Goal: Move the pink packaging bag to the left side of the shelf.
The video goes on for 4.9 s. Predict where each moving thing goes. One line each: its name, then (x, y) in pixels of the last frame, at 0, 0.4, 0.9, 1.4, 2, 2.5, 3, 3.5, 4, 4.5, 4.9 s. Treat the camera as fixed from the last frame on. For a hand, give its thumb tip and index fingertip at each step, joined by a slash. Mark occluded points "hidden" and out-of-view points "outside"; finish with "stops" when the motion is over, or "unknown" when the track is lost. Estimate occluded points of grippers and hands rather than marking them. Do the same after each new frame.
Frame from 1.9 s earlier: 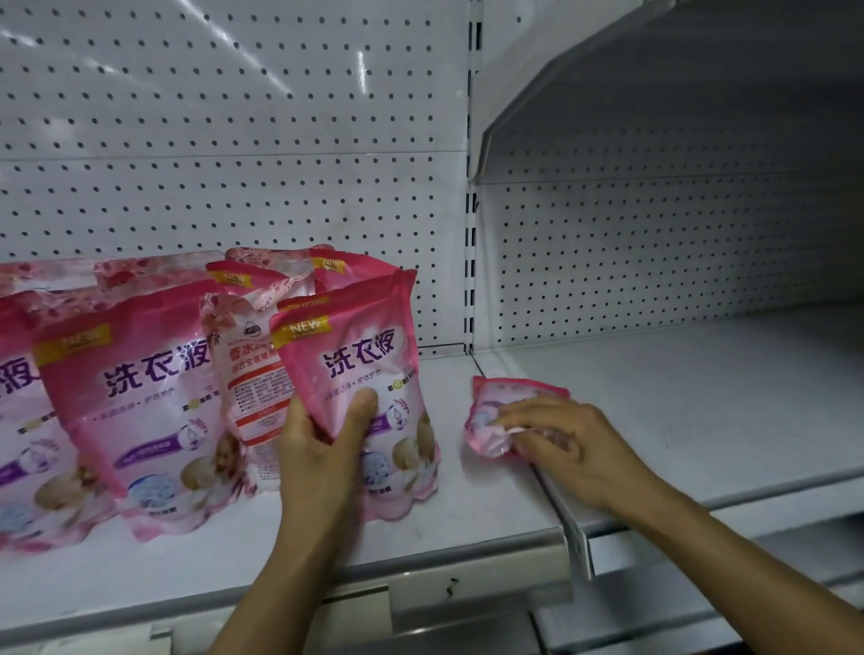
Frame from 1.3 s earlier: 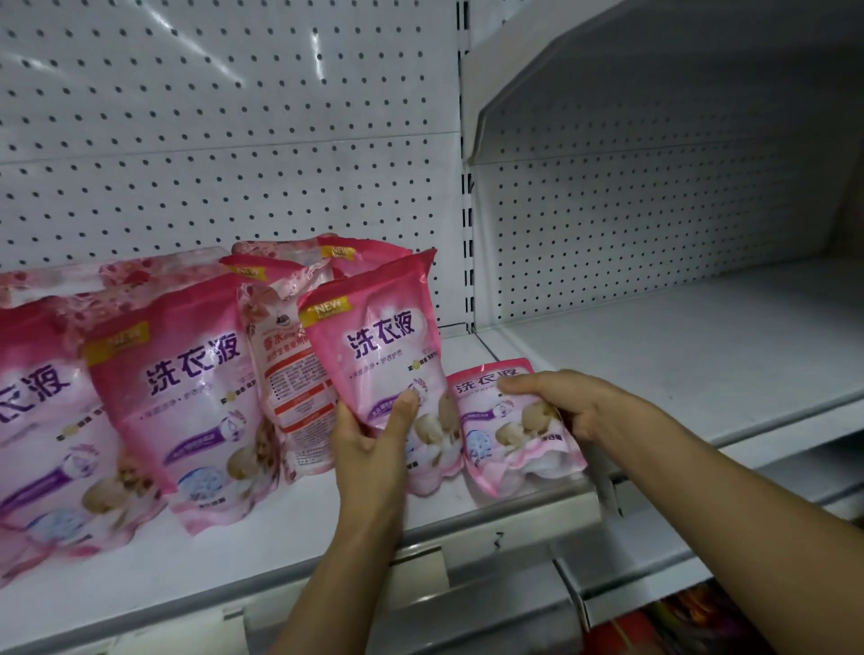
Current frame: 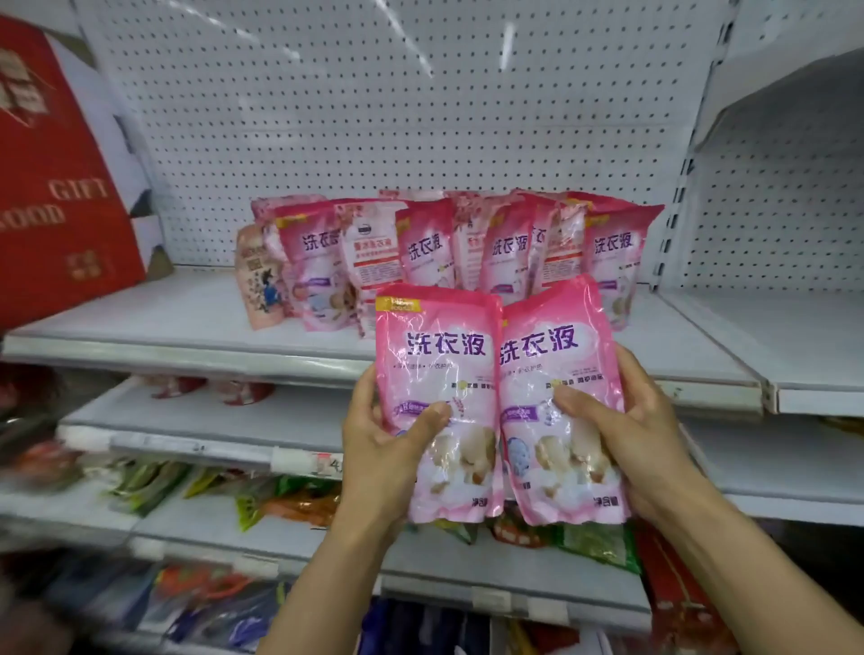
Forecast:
pink detergent pouch: (439, 402) (194, 382) (117, 295) (142, 254) (142, 268) (161, 246) (194, 235) (195, 240) (187, 241) (177, 228) (177, 228)
pink detergent pouch: (562, 402) (257, 365) (168, 284) (181, 248) (180, 265) (242, 304) (233, 287) (225, 231) (243, 237) (221, 226) (221, 226)
left hand: (446, 412)/(411, 363) (172, 379)/(152, 338) (93, 291)/(86, 264) (126, 246)/(109, 233) (132, 215)/(137, 213) (160, 194)/(166, 194) (178, 185)/(192, 188) (191, 203)/(187, 180) (206, 194)/(210, 182) (220, 214)/(221, 193) (226, 244)/(247, 244)
right hand: (557, 396)/(574, 342) (269, 357)/(279, 313) (164, 277)/(177, 258) (176, 247)/(182, 232) (168, 209)/(199, 220) (225, 277)/(252, 279) (245, 249)/(246, 250) (246, 201)/(244, 209) (246, 236)/(257, 251) (167, 246)/(171, 239) (209, 270)/(240, 276)

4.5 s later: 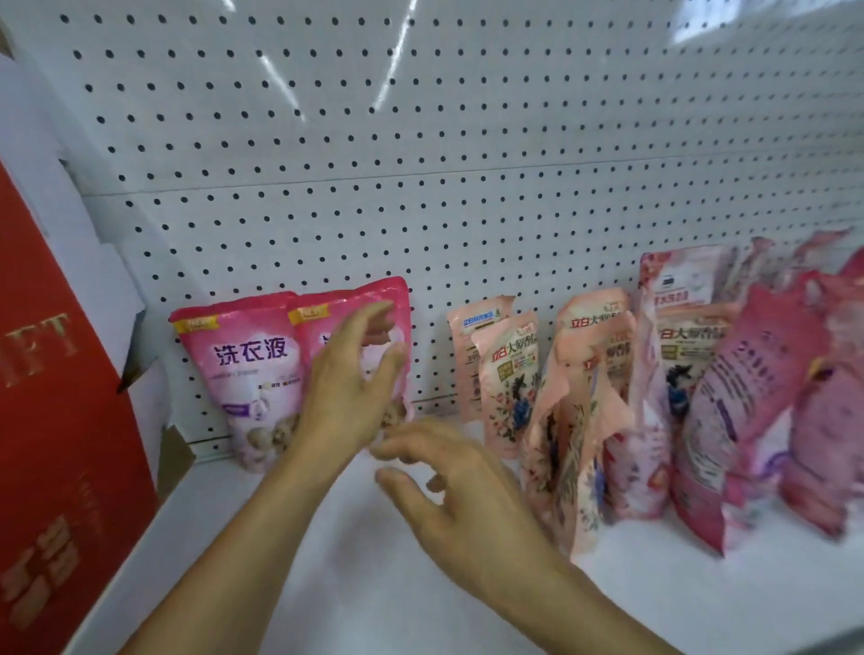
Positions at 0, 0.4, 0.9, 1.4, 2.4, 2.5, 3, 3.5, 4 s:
small peach detergent pouch: (547, 439) (547, 439) (511, 440) (756, 604) outside outside outside outside outside
small peach detergent pouch: (590, 459) (590, 459) (620, 473) outside outside outside outside outside outside
left hand: (401, 343)/(391, 301) (551, 426)/(521, 401) (489, 437)/(509, 437) (709, 543)/(743, 544) outside outside outside outside outside
right hand: (376, 464)/(361, 438) (571, 512)/(617, 496) (610, 512)/(614, 487) outside outside outside outside outside outside

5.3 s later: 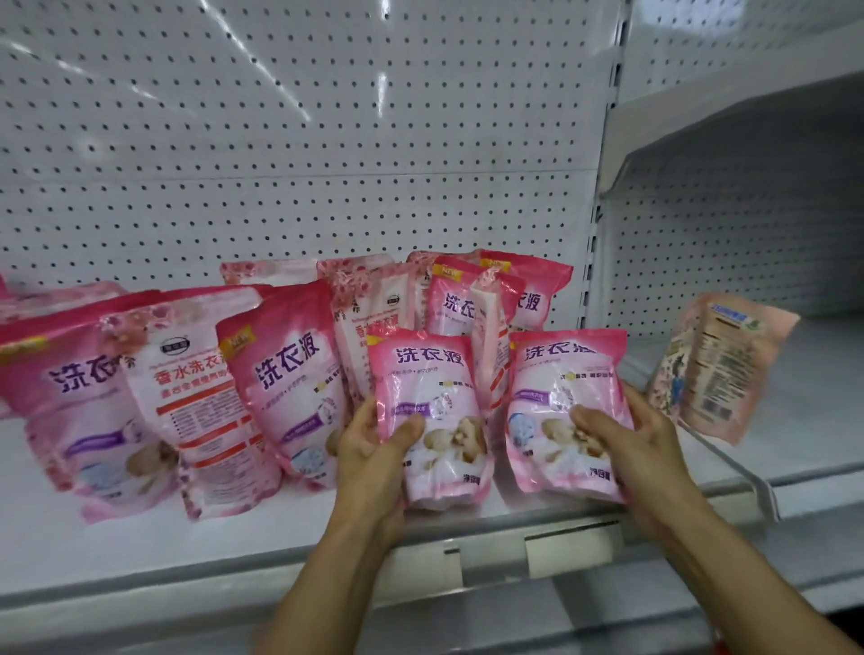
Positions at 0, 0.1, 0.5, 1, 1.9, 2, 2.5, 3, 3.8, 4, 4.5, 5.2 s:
pink detergent pouch: (432, 419) (434, 432) outside outside outside outside outside outside outside stops
pink detergent pouch: (567, 412) (574, 435) outside outside outside outside outside outside outside stops
small peach detergent pouch: hidden hidden hidden hidden hidden hidden (31, 355) (31, 355) (31, 355) (49, 371) (6, 439) (37, 467)
small peach detergent pouch: (87, 319) (87, 319) (87, 319) (87, 319) (87, 319) (87, 319) (87, 319) (87, 319) (87, 319) (87, 319) (87, 319) outside
left hand: (428, 424)/(409, 390) (428, 449)/(411, 411) outside unknown
right hand: (572, 419)/(578, 386) (578, 442)/(581, 407) outside/(561, 601) outside outside outside outside outside outside outside outside outside

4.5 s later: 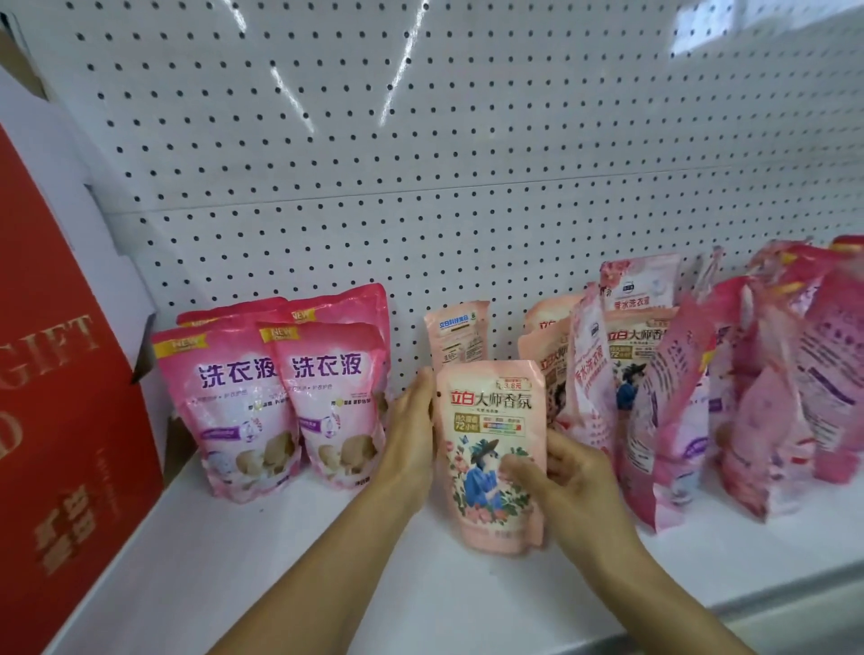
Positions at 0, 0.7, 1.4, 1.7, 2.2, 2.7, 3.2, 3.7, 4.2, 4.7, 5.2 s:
pink detergent pouch: (853, 373) (853, 373) (853, 373) (853, 373) (853, 373) (853, 373) (853, 373) (853, 373) (853, 373) (848, 377) outside
small peach detergent pouch: (493, 455) (571, 486) outside outside outside outside outside outside stops
small peach detergent pouch: (458, 335) (443, 390) outside outside outside outside outside outside stops
left hand: (430, 368)/(461, 377) (448, 413)/(432, 371) outside outside outside outside outside outside outside/(854, 389) (854, 383)/(835, 374) outside/(863, 380)
right hand: (510, 467)/(501, 449) (595, 487)/(587, 480) outside outside outside outside outside outside outside outside outside

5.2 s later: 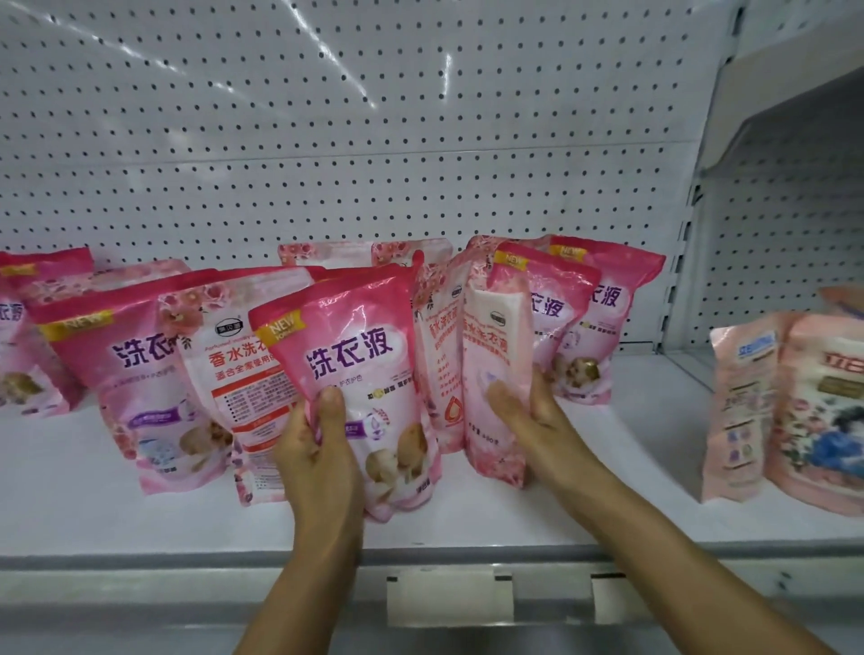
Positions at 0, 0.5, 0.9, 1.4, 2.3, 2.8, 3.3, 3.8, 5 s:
pink detergent pouch: (354, 392) (355, 390) (353, 388) (329, 414) outside outside outside outside outside
pink detergent pouch: (601, 317) (603, 313) (594, 360) (644, 423) outside outside outside outside (103, 305)
left hand: (333, 387)/(348, 384) (329, 387)/(346, 385) (355, 389)/(341, 370) (324, 410)/(315, 392) outside outside outside outside (37, 337)/(60, 303)
right hand: (491, 379)/(489, 349) (586, 335)/(591, 342) (571, 384)/(591, 360) (684, 408)/(689, 467) outside outside outside outside (21, 346)/(47, 348)

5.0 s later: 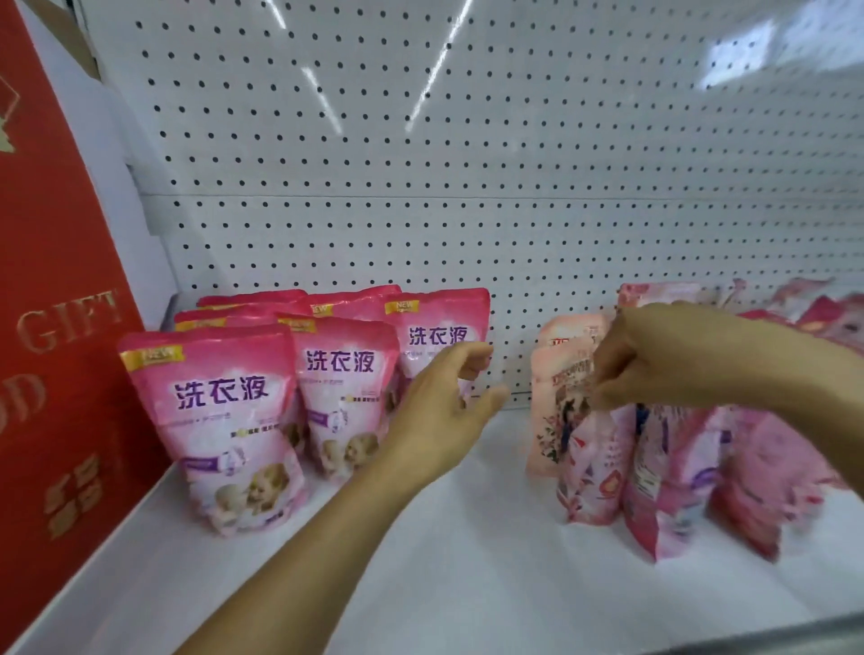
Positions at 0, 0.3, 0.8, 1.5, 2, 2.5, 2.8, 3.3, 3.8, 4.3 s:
small peach detergent pouch: (559, 405) (568, 395) (547, 403) (373, 562) (465, 577) outside outside outside outside outside
small peach detergent pouch: (574, 328) (574, 328) (577, 340) (461, 481) (693, 581) outside outside outside outside outside
left hand: (504, 393)/(496, 353) (558, 353)/(543, 347) (531, 351)/(534, 357) (369, 528)/(354, 473) (461, 589)/(460, 564) outside outside outside outside outside
right hand: (584, 406)/(605, 407) (611, 407)/(626, 407) (606, 401)/(612, 395) (450, 533)/(441, 494) (668, 592)/(671, 595) outside outside outside outside outside

